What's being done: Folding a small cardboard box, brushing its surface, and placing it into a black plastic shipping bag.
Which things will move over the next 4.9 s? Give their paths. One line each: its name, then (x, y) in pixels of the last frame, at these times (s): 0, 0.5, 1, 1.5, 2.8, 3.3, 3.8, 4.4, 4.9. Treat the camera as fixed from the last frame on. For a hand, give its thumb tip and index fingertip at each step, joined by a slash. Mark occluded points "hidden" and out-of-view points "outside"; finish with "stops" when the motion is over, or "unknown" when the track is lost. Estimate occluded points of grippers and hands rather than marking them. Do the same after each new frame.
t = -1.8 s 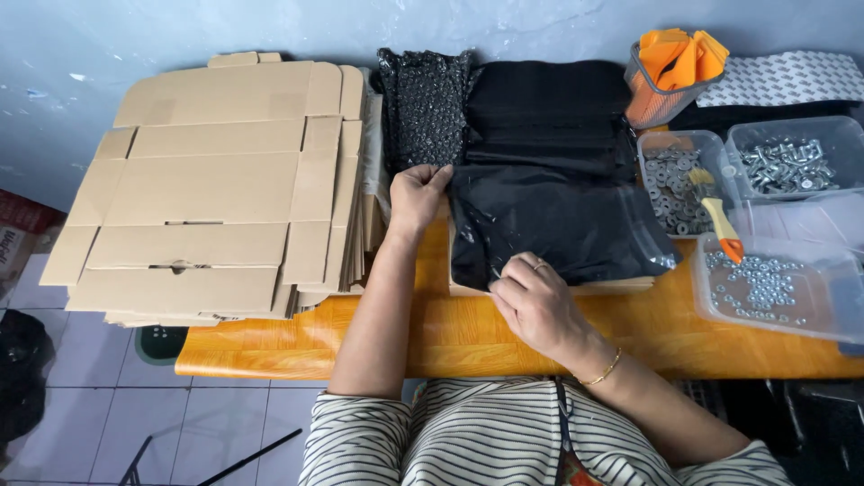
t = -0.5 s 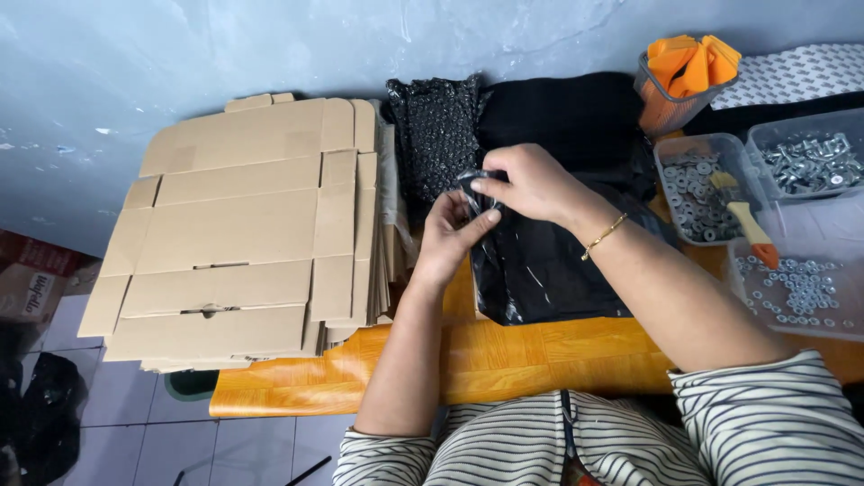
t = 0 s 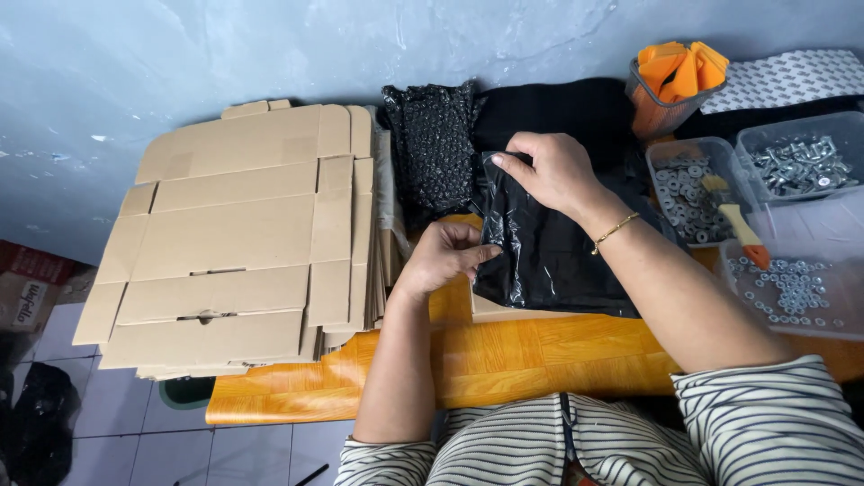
black plastic shipping bag: (567, 243) (577, 246) (590, 265) (591, 263) (581, 263) (589, 279) stops
left hand: (497, 254)/(488, 253) (508, 262)/(491, 284) (495, 268)/(481, 231) (537, 257)/(511, 216) (545, 285)/(503, 238) (551, 292)/(534, 242) (562, 292)/(537, 235) (556, 282)/(535, 230) (545, 261)/(502, 219)
right hand: (499, 156)/(506, 161) (522, 148)/(532, 157) (483, 250)/(496, 202) (503, 307)/(505, 254) (553, 318)/(576, 264) (518, 305)/(526, 250) (571, 258)/(621, 214) (530, 298)/(555, 245) (581, 267)/(615, 216)

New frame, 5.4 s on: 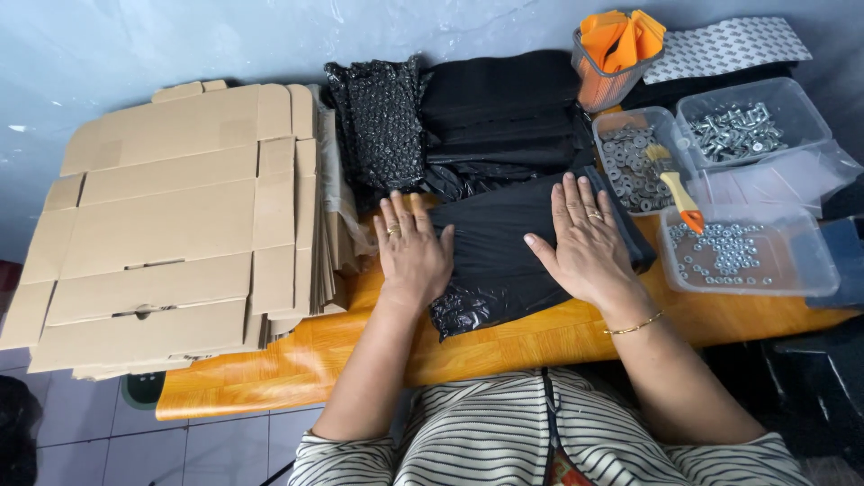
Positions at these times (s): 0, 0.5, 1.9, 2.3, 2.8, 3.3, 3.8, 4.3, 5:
black plastic shipping bag: (529, 254) (530, 252) (527, 245) (525, 243) (525, 244) (523, 244) (528, 221) stops
left hand: (456, 231)/(414, 199) (462, 227)/(417, 196) (500, 261)/(473, 216) (488, 245)/(468, 201) (492, 247)/(453, 210) (461, 227)/(463, 222) (474, 221)/(463, 194) (477, 236)/(463, 198) (506, 274)/(468, 203)
right hand: (526, 241)/(557, 187) (525, 239)/(558, 188) (521, 232)/(556, 186) (522, 242)/(549, 191) (522, 240)/(547, 194) (553, 204)/(553, 199) (459, 282)/(476, 224) (529, 249)/(579, 202) (589, 268)/(571, 235)

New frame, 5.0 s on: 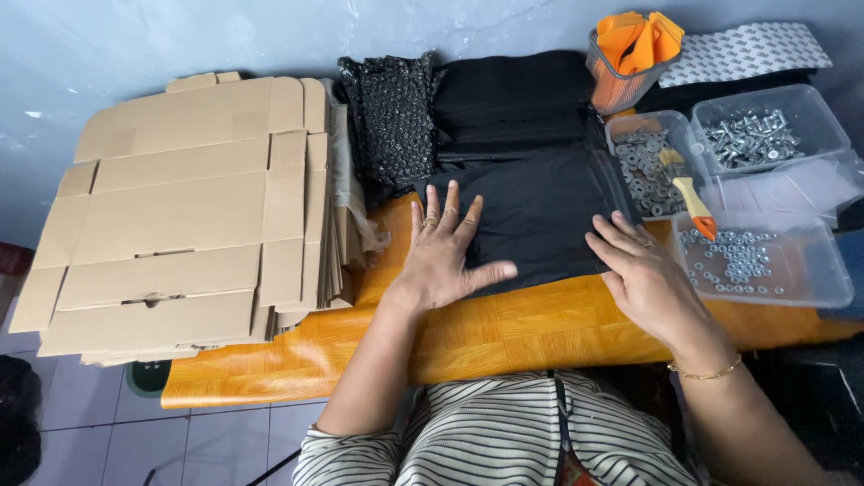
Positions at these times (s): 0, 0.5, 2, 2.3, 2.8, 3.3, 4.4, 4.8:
black plastic shipping bag: (533, 220) (594, 257) (541, 248) (552, 244) (549, 240) (547, 234) (519, 231) (534, 240)
left hand: (515, 274)/(479, 202) (454, 250)/(459, 234) (443, 205)/(434, 184) (446, 206)/(437, 183) (442, 208)/(427, 184) (438, 198)/(432, 185) (500, 249)/(483, 202) (464, 211)/(465, 187)
right hand: (598, 271)/(582, 236) (709, 228)/(716, 209) (552, 216)/(595, 176) (439, 296)/(456, 235) (563, 233)/(619, 196) (541, 315)/(555, 234) (554, 254)/(602, 210) (549, 287)/(531, 267)

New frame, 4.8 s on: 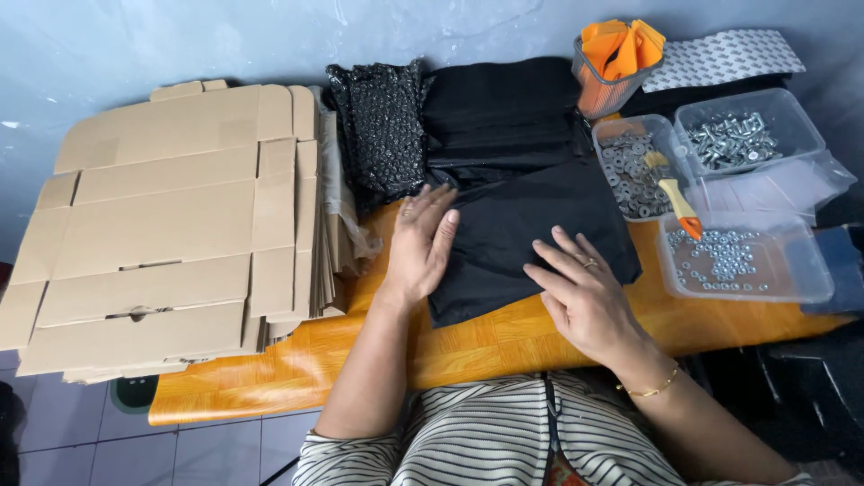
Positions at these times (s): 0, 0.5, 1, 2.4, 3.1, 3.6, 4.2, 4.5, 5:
black plastic shipping bag: (527, 243) (526, 288) (530, 277) (527, 271) (537, 267) (502, 234) (498, 208) (491, 201) (456, 151)
left hand: (457, 215)/(457, 191) (465, 239)/(443, 211) (455, 252)/(443, 243) (458, 226)/(449, 217) (439, 201)/(438, 207) (399, 183)/(396, 185) (416, 198)/(406, 200) (395, 189)/(377, 177) (381, 194)/(313, 179)
right hand: (543, 289)/(524, 270) (527, 320)/(527, 272) (505, 270)/(521, 219) (474, 226)/(468, 224) (458, 212)/(463, 215) (547, 176)/(552, 175) (561, 149)/(561, 148) (562, 148)/(566, 145) (553, 149)/(553, 143)

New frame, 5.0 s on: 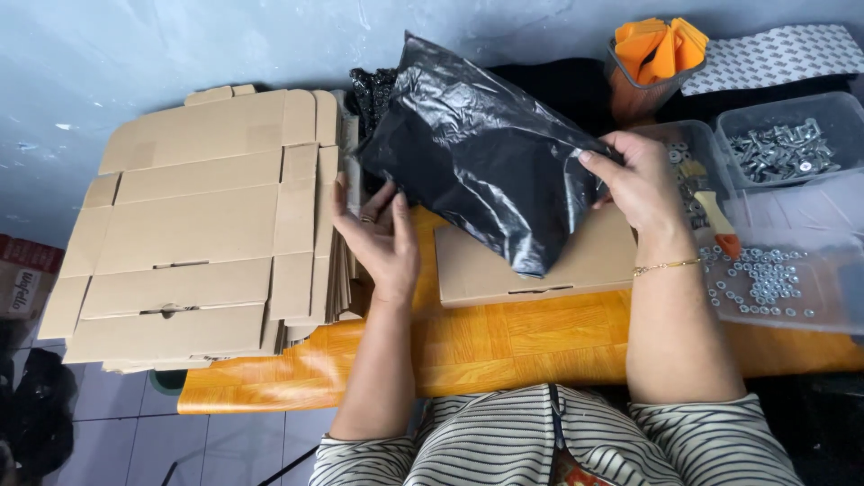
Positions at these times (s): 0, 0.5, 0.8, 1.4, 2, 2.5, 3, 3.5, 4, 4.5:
black plastic shipping bag: (479, 155) (449, 153) (444, 146) (428, 147) (436, 145) (440, 156) (428, 161) (434, 166) stops
left hand: (401, 199)/(334, 184) (541, 297)/(501, 202) (501, 248)/(485, 195) (514, 253)/(485, 203) (477, 220)/(484, 213) (482, 224)/(486, 225) (476, 223)/(479, 237) (464, 213)/(471, 228) (457, 215)/(452, 224) (472, 221)/(461, 229)
right hand: (582, 155)/(583, 148) (531, 188)/(552, 132) (527, 186)/(545, 122) (500, 209)/(502, 157) (494, 223)/(516, 142) (512, 198)/(509, 196) (491, 210)/(494, 211) (483, 222)/(480, 199) (510, 202)/(509, 196) (498, 206)/(518, 155)

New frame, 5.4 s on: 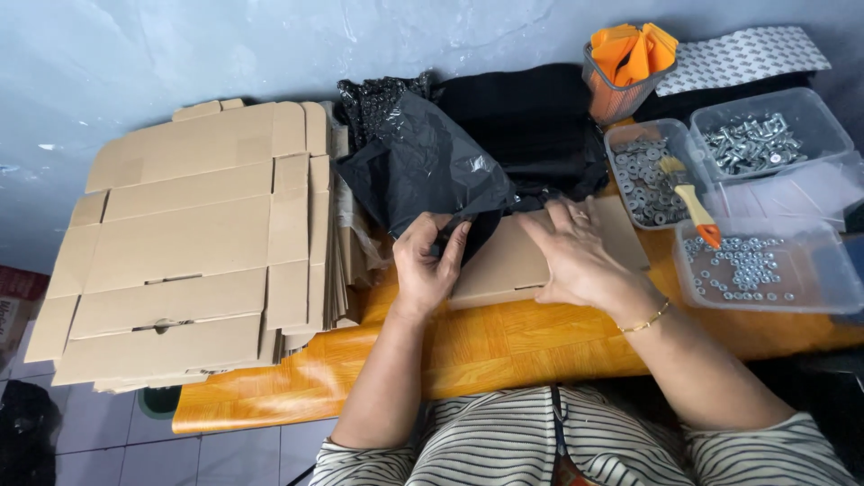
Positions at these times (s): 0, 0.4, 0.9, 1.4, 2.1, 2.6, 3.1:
black plastic shipping bag: (427, 175) (420, 181) (435, 184) (439, 198) (457, 200) (455, 179) (480, 162)
small folded cardboard box: (543, 252) (610, 289) (587, 271) (584, 271) (583, 273) (575, 270) (579, 267)
left hand: (465, 221)/(457, 227) (449, 223)/(444, 226) (475, 245)/(485, 227) (483, 268)/(491, 234) (523, 270)/(527, 241) (529, 280)/(533, 267) (474, 259)/(468, 257)
right hand: (538, 301)/(521, 219) (595, 353)/(599, 247) (570, 317)/(591, 230) (561, 313)/(579, 227) (555, 313)/(571, 227) (538, 305)/(554, 231) (543, 298)/(585, 218)

